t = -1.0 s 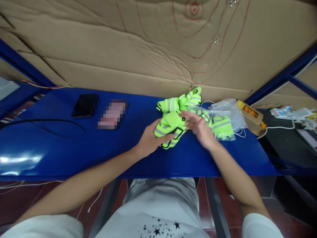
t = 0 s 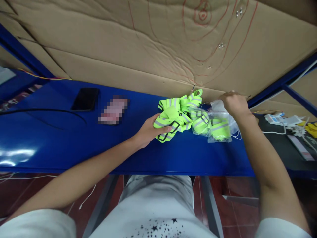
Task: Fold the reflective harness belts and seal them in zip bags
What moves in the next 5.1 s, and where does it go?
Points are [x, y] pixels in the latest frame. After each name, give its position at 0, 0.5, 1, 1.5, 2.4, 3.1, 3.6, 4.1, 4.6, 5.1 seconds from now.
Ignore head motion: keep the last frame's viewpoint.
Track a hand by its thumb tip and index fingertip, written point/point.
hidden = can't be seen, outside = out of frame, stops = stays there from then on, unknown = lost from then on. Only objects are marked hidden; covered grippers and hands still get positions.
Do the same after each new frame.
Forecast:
neon reflective harness belt: [169, 125] [165, 119] [173, 135] [169, 134] [167, 123] [167, 115] [165, 111] [166, 111] [168, 117] [168, 122]
clear zip bag: hidden [178, 102] [175, 111] [185, 104] [173, 97] [175, 96] [163, 92] [159, 100] [163, 116] [169, 122]
left hand: [174, 128]/[170, 118] [168, 126]/[168, 112] [173, 146]/[179, 123] [176, 139]/[174, 120] [170, 124]/[166, 114] [169, 119]/[161, 111] [165, 113]/[165, 108] [171, 120]/[169, 114] [175, 124]/[174, 129] [172, 137]/[169, 112]

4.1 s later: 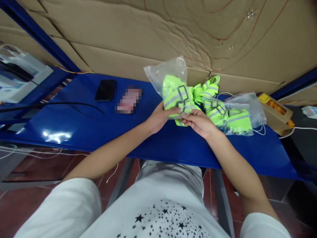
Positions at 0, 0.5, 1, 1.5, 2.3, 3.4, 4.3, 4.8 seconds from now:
neon reflective harness belt: [177, 99] [179, 106] [179, 111] [173, 124] [169, 125] [160, 127] [163, 125] [164, 126]
clear zip bag: [171, 87] [174, 104] [180, 111] [174, 120] [170, 121] [164, 123] [165, 122] [166, 122]
left hand: [182, 108]/[180, 102] [187, 113]/[185, 118] [184, 126]/[181, 100] [179, 111]/[181, 110] [168, 96]/[176, 104] [172, 102]/[177, 111] [172, 100]/[175, 110] [170, 98]/[177, 108]
right hand: [181, 115]/[182, 115] [181, 107]/[193, 111] [188, 104]/[194, 108] [192, 108]/[192, 119] [190, 119]/[195, 120] [188, 127]/[192, 127] [184, 123]/[186, 121] [189, 119]/[190, 120]

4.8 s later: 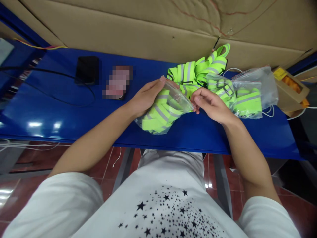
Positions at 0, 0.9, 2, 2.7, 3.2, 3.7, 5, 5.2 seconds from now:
neon reflective harness belt: [162, 112] [162, 124] [164, 118] [167, 124] [168, 123] [170, 126] [171, 130] [170, 131]
clear zip bag: [164, 107] [166, 120] [166, 114] [169, 120] [169, 119] [170, 122] [169, 127] [169, 128]
left hand: [167, 74]/[177, 89] [185, 108]/[187, 101] [175, 89]/[174, 100] [179, 94]/[175, 103] [177, 92]/[176, 101] [178, 97]/[179, 103] [181, 105]/[180, 107] [182, 104]/[179, 106]
right hand: [193, 102]/[192, 103] [186, 115]/[188, 113] [188, 115]/[191, 113] [184, 110]/[188, 110] [184, 111]/[191, 109] [180, 109]/[187, 110] [180, 109]/[183, 108] [181, 110]/[183, 108]

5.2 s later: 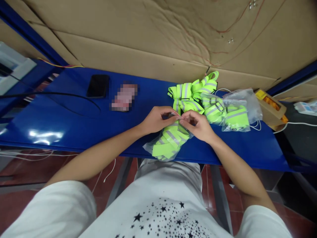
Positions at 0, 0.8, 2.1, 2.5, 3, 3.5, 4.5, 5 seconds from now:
neon reflective harness belt: [170, 141] [167, 142] [168, 138] [173, 102] [155, 90] [157, 89] [160, 94] [160, 94]
clear zip bag: [169, 138] [166, 138] [167, 135] [174, 98] [154, 89] [156, 87] [158, 95] [158, 95]
neon reflective harness belt: [183, 96] [183, 96] [183, 96] [183, 96] [183, 96] [184, 105] [182, 112] [181, 118]
left hand: [181, 118]/[178, 119] [179, 121]/[177, 120] [180, 116]/[178, 114] [172, 103]/[164, 93] [163, 97]/[148, 81] [163, 99]/[156, 86] [201, 81]/[195, 80] [199, 57]/[198, 71]
right hand: [180, 122]/[181, 121] [181, 126]/[184, 126] [184, 119]/[182, 119] [225, 96]/[222, 91] [216, 100]/[212, 95] [182, 98]/[174, 88] [220, 56]/[216, 50] [198, 91]/[188, 67]

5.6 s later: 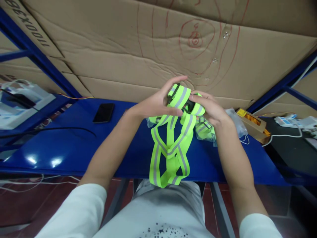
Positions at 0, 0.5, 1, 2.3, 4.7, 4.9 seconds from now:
neon reflective harness belt: [174, 132] [169, 132] [171, 133] [170, 137] hidden [193, 154]
left hand: [185, 108]/[189, 83] [181, 88]/[179, 94] unknown
right hand: [186, 95]/[186, 99] [182, 107]/[186, 84] [188, 94]/[185, 94] [188, 98]/[184, 84] unknown

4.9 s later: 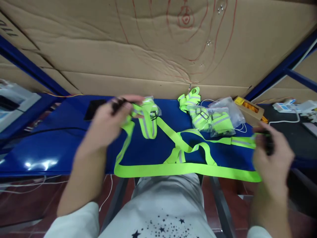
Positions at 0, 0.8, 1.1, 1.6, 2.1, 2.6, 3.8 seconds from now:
neon reflective harness belt: [178, 149] [176, 154] [176, 148] [172, 145] [174, 149] [167, 145] [170, 144]
left hand: [135, 106]/[143, 102] [174, 137]/[190, 122] [178, 133]/[185, 113] [174, 140]/[166, 102] [173, 146]/[177, 115] [167, 130]/[172, 109] [178, 136]/[178, 121]
right hand: [257, 138]/[260, 121] [192, 142]/[182, 130] [188, 128]/[178, 116] [183, 128]/[176, 115] [182, 127]/[177, 118] [180, 137]/[172, 132] [176, 129]/[170, 117]

